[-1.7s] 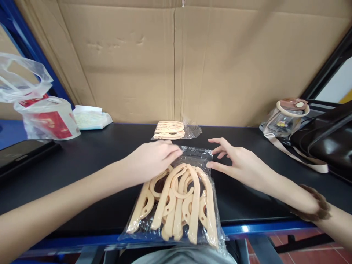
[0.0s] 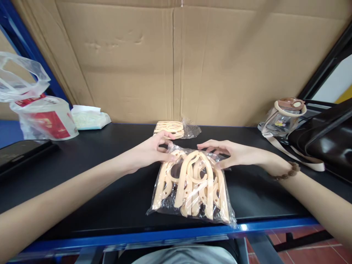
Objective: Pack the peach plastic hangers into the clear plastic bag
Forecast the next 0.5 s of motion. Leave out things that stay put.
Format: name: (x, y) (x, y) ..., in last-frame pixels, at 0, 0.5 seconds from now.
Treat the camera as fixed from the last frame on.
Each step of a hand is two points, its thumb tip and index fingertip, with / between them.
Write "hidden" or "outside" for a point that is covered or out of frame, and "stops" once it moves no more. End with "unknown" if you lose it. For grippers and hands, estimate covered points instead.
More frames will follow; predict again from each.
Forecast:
clear plastic bag of peach hangers: (191, 186) (235, 107)
left hand: (178, 159)/(176, 141) (195, 116)/(203, 111)
right hand: (214, 170)/(197, 151) (255, 113)/(244, 109)

